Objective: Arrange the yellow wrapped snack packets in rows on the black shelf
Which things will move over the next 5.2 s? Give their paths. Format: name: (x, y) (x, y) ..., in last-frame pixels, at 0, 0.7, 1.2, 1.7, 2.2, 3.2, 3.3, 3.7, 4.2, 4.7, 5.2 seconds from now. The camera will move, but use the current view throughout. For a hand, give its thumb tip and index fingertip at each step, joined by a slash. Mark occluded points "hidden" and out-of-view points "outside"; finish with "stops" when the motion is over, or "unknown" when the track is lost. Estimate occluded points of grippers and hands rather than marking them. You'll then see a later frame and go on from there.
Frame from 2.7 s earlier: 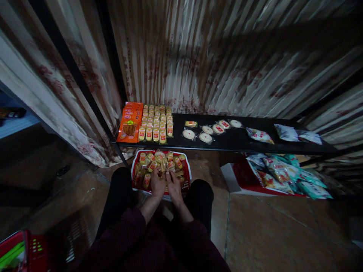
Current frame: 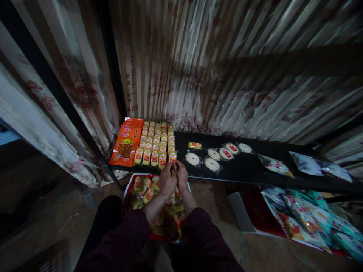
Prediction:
left hand: (171, 171)/(174, 165) (172, 170)/(174, 163) (173, 168)/(175, 163) (172, 172)/(175, 168) (169, 186)/(174, 183) unknown
right hand: (174, 164)/(173, 161) (174, 164)/(173, 158) (174, 165)/(173, 160) (174, 169)/(175, 163) (173, 184)/(170, 176) (166, 216)/(163, 203) (166, 215)/(161, 205) (164, 213)/(163, 206) (166, 214)/(164, 210) (165, 215)/(163, 211) (166, 214)/(166, 206)

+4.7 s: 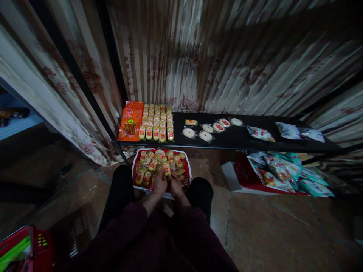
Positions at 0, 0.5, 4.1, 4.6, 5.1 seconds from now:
yellow wrapped snack packet: (166, 169) (166, 166) (165, 166) (167, 162) (170, 156)
left hand: (163, 178)/(165, 171) (162, 176)/(166, 169) (164, 169)/(163, 165) (166, 170)/(167, 165) (167, 167)/(170, 161)
right hand: (168, 175)/(167, 173) (169, 173)/(168, 169) (169, 169)/(166, 165) (168, 167)/(169, 164) (171, 162)/(171, 159)

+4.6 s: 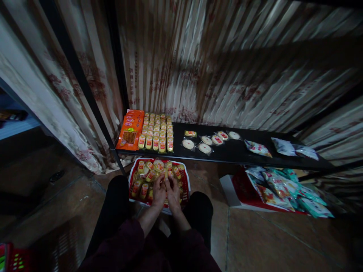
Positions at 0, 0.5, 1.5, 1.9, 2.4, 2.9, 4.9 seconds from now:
yellow wrapped snack packet: (166, 175) (169, 167) (176, 152) (177, 148) (180, 143) (181, 137) hidden
left hand: (165, 183)/(166, 178) (166, 180)/(169, 173) (171, 164)/(174, 157) (173, 161)/(175, 153) (177, 154)/(179, 148) (181, 147)/(182, 142) unknown

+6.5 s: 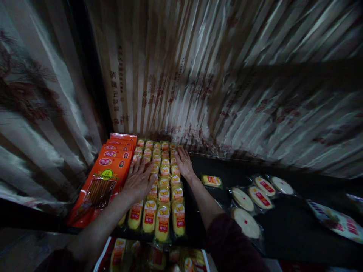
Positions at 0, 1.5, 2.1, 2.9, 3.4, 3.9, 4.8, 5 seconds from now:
left hand: (154, 174)/(154, 162) (109, 176)/(107, 164) (110, 173)/(103, 161) (109, 172)/(103, 161) (109, 172)/(103, 161) (105, 172)/(99, 162) (104, 173)/(98, 163) (106, 174)/(103, 164)
right hand: (176, 153)/(177, 148) (118, 152)/(123, 142) (118, 152)/(123, 143) (121, 143)/(122, 141) (122, 140)/(123, 139) (128, 155)/(126, 150) (128, 160)/(127, 154) (136, 163)/(137, 155)

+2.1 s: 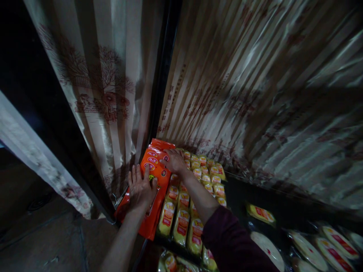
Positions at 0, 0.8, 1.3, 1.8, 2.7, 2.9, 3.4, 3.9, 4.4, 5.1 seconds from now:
left hand: (152, 178)/(147, 165) (152, 177)/(146, 165) (152, 177)/(147, 165) (150, 176)/(144, 165) (149, 177)/(143, 166) (153, 180)/(149, 168) (177, 215)/(177, 194) (179, 201)/(176, 184) (178, 194)/(175, 180) (191, 210)/(186, 188)
right hand: (160, 159)/(163, 151) (161, 150)/(162, 149) (162, 148)/(162, 146) (171, 164)/(167, 159) (173, 170)/(170, 163) (184, 175)/(182, 167) (181, 183)/(182, 174) (180, 171)/(182, 163) (180, 166)/(180, 159) (187, 167)/(187, 161)

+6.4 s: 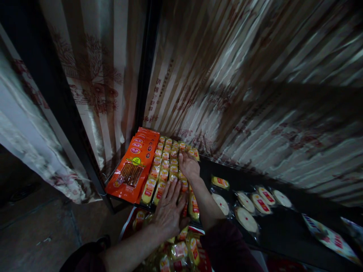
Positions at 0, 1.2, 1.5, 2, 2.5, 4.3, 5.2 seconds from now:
left hand: (186, 220)/(189, 192) (197, 228)/(202, 206) (194, 222)/(198, 204) (193, 223)/(200, 203) (193, 221)/(199, 200) (154, 193)/(156, 178) (137, 179)/(137, 165)

